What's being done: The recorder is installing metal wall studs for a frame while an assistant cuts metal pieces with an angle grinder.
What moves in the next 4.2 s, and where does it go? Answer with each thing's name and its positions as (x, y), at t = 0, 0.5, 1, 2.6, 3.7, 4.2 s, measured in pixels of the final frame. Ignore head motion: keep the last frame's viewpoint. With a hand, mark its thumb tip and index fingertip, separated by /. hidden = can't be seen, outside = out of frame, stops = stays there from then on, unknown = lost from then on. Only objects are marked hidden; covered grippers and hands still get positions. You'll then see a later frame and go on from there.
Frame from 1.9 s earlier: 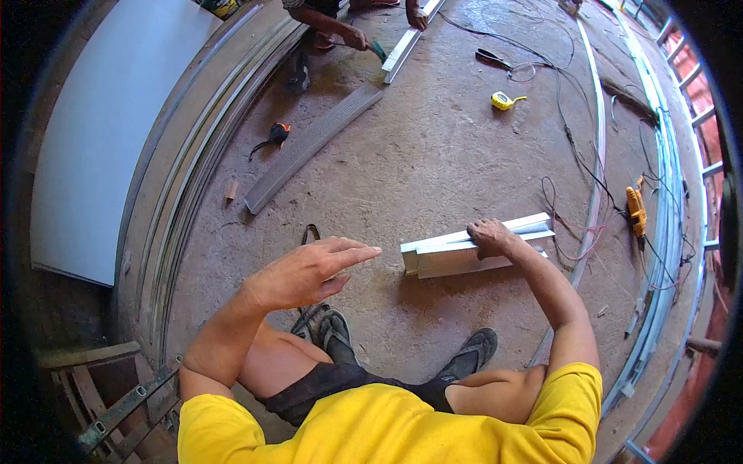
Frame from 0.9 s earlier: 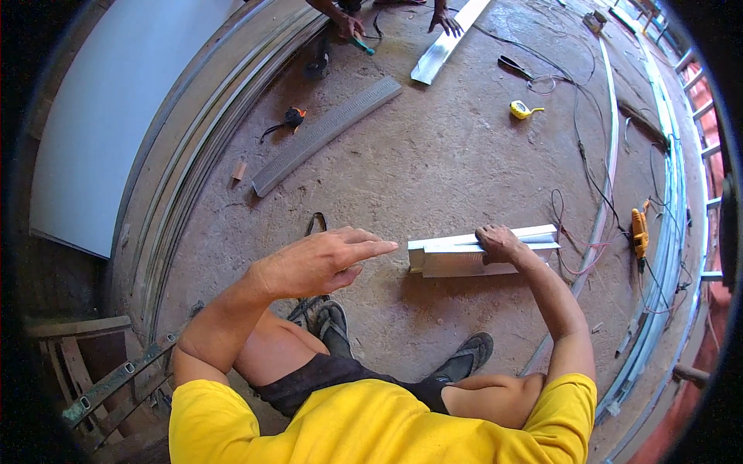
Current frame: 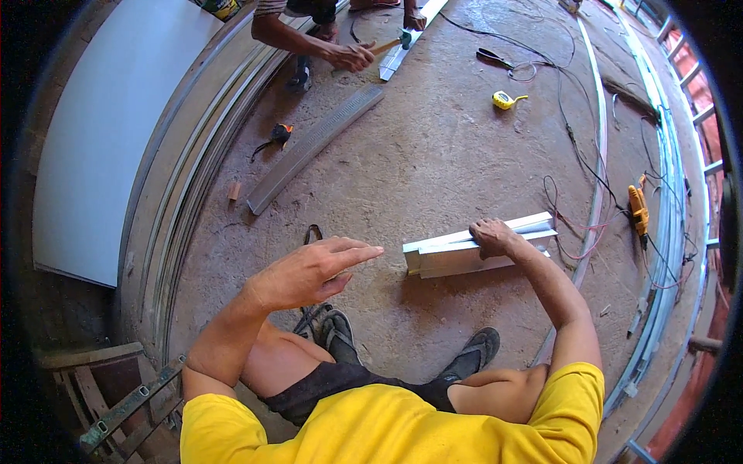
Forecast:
left hand: (349, 277)/(384, 250) (343, 275)/(382, 250) (336, 274)/(381, 249) stops

